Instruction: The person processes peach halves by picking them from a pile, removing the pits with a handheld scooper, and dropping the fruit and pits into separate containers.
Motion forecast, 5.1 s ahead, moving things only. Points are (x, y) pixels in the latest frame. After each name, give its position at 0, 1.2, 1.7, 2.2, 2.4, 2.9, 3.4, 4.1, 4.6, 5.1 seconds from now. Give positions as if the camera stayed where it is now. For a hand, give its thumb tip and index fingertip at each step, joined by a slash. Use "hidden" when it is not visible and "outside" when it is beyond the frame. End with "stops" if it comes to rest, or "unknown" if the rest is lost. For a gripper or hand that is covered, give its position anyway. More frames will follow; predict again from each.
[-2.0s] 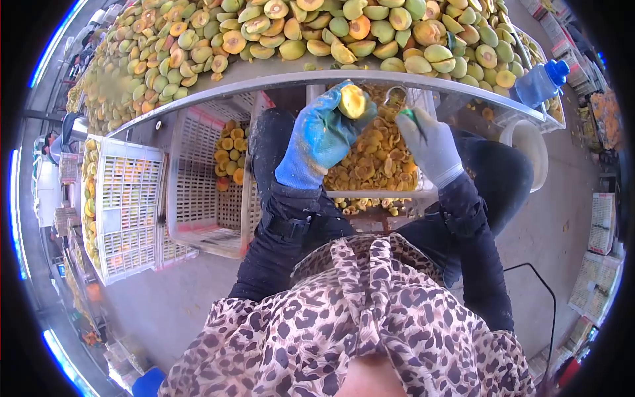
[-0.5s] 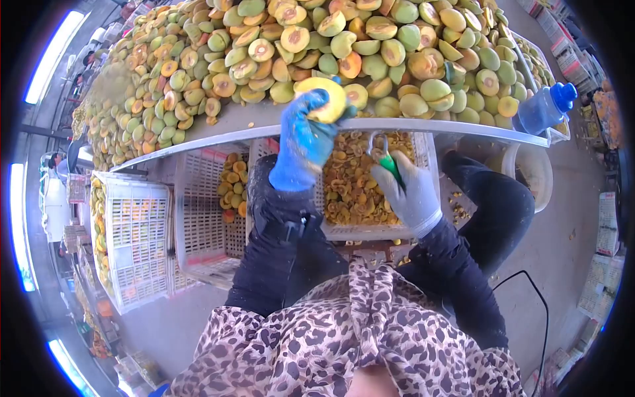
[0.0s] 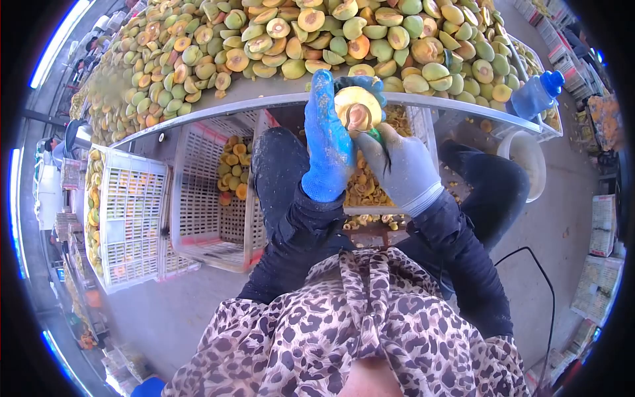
green-handled pit scooper: (369, 130) (386, 178) (371, 133) (398, 146) (376, 161) (394, 141) (383, 126) (380, 164) (391, 182) (397, 136)
large yellow peach half: (357, 109) (363, 136) (347, 138) hidden hidden hidden hidden hidden hidden hidden
green-yellow peach half: (361, 71) (361, 71) (361, 71) (361, 71) (361, 71) (349, 64) (370, 109) (370, 141) (384, 149) (329, 117)
peach pit: hidden hidden hidden hidden hidden hidden (372, 109) hidden hidden (389, 123)
left hand: (344, 92)/(344, 82) (334, 106)/(381, 107) (321, 118)/(337, 110) (235, 140)/(231, 138) (334, 70)/(322, 64) (336, 44)/(351, 44) (337, 76)/(377, 76) (358, 98)/(376, 112) (394, 123)/(407, 120) (302, 96)/(329, 92)
right hand: (360, 140)/(373, 146) (398, 158)/(395, 208) (368, 140)/(387, 141) (396, 146)/(407, 146) (370, 166)/(384, 165) (390, 148)/(394, 151) (377, 136)/(384, 140) (382, 167)/(384, 199) (387, 169)/(399, 206) (392, 140)/(396, 155)

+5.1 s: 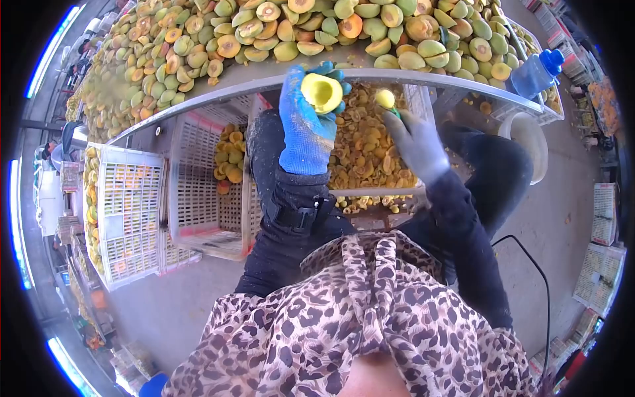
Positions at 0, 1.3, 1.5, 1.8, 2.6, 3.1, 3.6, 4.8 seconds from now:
green-handled pit scooper: (393, 111) (352, 156) (354, 115) (345, 73) (359, 137) (373, 158) (392, 114) (366, 163)
yellow peach half: (310, 48) (287, 34) (290, 38) (326, 58) (348, 99) (367, 126) (330, 108) hidden
ragged yellow peach half: hidden hidden hidden (283, 62) (283, 62) (283, 62) (283, 62) (309, 47)
peach pit: hidden hidden hidden (329, 63) (345, 106) (367, 102) (382, 100) hidden
left hand: (293, 73)/(321, 68) (309, 61)/(288, 41) (280, 28)/(292, 37) (302, 45)/(329, 46) (323, 69)/(347, 76) (358, 90)/(378, 114) (302, 91)/(327, 90) (306, 58)/(291, 40)
right hand: (388, 115)/(393, 131) (350, 160)/(363, 157) (351, 121)/(361, 122) (341, 79)/(347, 87) (361, 121)/(370, 169) (368, 141)/(383, 181) (384, 115)/(395, 133) (361, 168)/(374, 170)

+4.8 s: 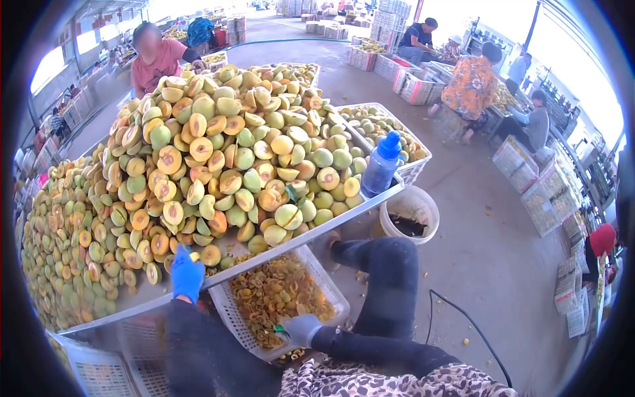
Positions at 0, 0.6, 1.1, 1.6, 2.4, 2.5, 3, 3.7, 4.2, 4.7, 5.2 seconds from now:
green-handled pit scooper: (280, 329) (237, 300) (251, 308) (252, 316) (260, 343) (261, 343) (268, 309) (257, 322) (285, 288) (275, 326) (228, 307)
ragged yellow peach half: (193, 257) (208, 308) (222, 318) (227, 328) (234, 343) (236, 340) (213, 320) (223, 342) (206, 371) hidden hidden
small yellow peach half: hidden (171, 267) (171, 267) (171, 267) (171, 267) (171, 267) (171, 267) (171, 267) (171, 267) (174, 263) (200, 288)
peach pit: hidden hidden (232, 309) (235, 314) (237, 332) (238, 329) (256, 304) hidden hidden hidden hidden
left hand: (196, 260)/(178, 245) (178, 294)/(210, 271) (204, 289)/(228, 279) (198, 305)/(231, 285) (212, 317)/(236, 302) (216, 313)/(231, 301) (199, 304)/(205, 288) (223, 327)/(213, 312) (208, 357)/(197, 353) (180, 264)/(163, 254) (186, 283)/(194, 280)
right hand: (277, 335)/(289, 330) (235, 308)/(245, 308) (249, 317)/(253, 311) (250, 329)/(258, 316) (251, 342)/(277, 352) (255, 340)/(282, 355) (268, 314)/(284, 320) (257, 330)/(270, 324) (283, 292)/(294, 291) (272, 330)/(283, 324) (227, 317)/(233, 313)

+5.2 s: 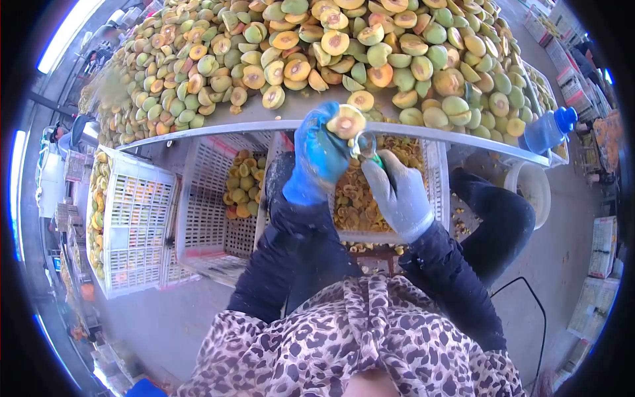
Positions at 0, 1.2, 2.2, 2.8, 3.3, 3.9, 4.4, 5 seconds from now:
green-handled pit scooper: (373, 157) (380, 206) (402, 232) (426, 248) (399, 176) (392, 199) (376, 199) (395, 189)
small yellow peach half: (345, 122) (377, 190) (397, 208) (390, 182) (379, 179) hidden hidden hidden
pale yellow peach half: (273, 97) (273, 97) (273, 97) (273, 97) (273, 97) (273, 97) (286, 93) (384, 181)
left hand: (329, 109)/(340, 111) (347, 154)/(393, 168) (376, 166)/(403, 190) (382, 142)/(395, 167) (372, 171)/(372, 151) (246, 113)/(234, 106) (289, 95)/(292, 89) (354, 133)/(397, 141)
right hand: (367, 166)/(372, 167) (380, 219)/(380, 221) (397, 258)/(392, 249) (429, 230)/(421, 265) (399, 187)/(414, 186) (388, 202)/(398, 202) (375, 202)/(383, 199) (386, 200)/(396, 199)

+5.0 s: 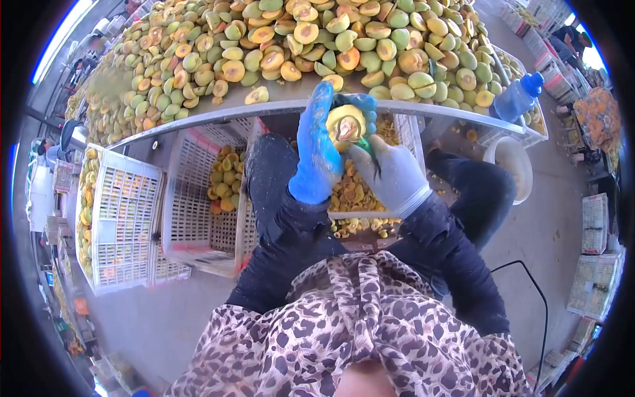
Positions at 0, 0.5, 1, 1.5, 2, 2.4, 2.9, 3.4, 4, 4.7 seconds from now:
green-handled pit scooper: (360, 143) (361, 166) (391, 157) (358, 145) (409, 140) (355, 176) (326, 114) (332, 149) (353, 173) (370, 156)
pale yellow peach half: (345, 126) (366, 148) (323, 122) (337, 161) hidden hidden hidden hidden hidden hidden
yellow peach half: (257, 96) (257, 96) (257, 96) (257, 96) (257, 96) (262, 93) (310, 102) (317, 136) (350, 151) (353, 132)
left hand: (316, 88)/(355, 95) (354, 105)/(380, 131) (296, 113)/(323, 103) (328, 132)/(351, 147) (238, 142)/(232, 142) (261, 94)/(249, 79) (287, 95)/(301, 86) (304, 112)/(328, 109) (344, 129)/(352, 135) (326, 103)/(349, 96)
right hand: (352, 150)/(364, 155) (365, 167)/(374, 199) (383, 151)/(395, 157) (361, 154)/(372, 145) (400, 144)/(412, 141) (351, 181)/(363, 177) (324, 122)/(332, 130) (331, 154)/(337, 163) (347, 195)/(344, 180) (368, 163)/(362, 164)

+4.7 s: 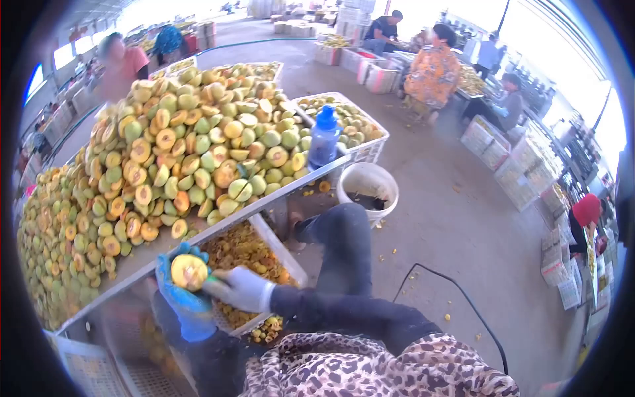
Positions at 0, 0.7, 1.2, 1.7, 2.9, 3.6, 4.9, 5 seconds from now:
green-handled pit scooper: (211, 279) (209, 277) (219, 291) (214, 294) (206, 266) (253, 253) (203, 251) (205, 260)
yellow peach half: (189, 271) (191, 279) (201, 292) (191, 285) (185, 279) (133, 317) hidden hidden
left hand: (165, 259)/(179, 244) (165, 261)/(192, 251) (192, 266)/(207, 270) (164, 261)/(192, 259) (165, 268)/(188, 261) (136, 300)/(131, 298) (178, 247)/(182, 228) (169, 253)/(182, 234)
right hand: (210, 285)/(213, 286) (207, 286)/(215, 280) (218, 297)/(225, 292) (205, 292)/(231, 309) (207, 274)/(214, 264) (248, 257)/(256, 248) (205, 259)/(211, 263) (207, 267)/(212, 271)

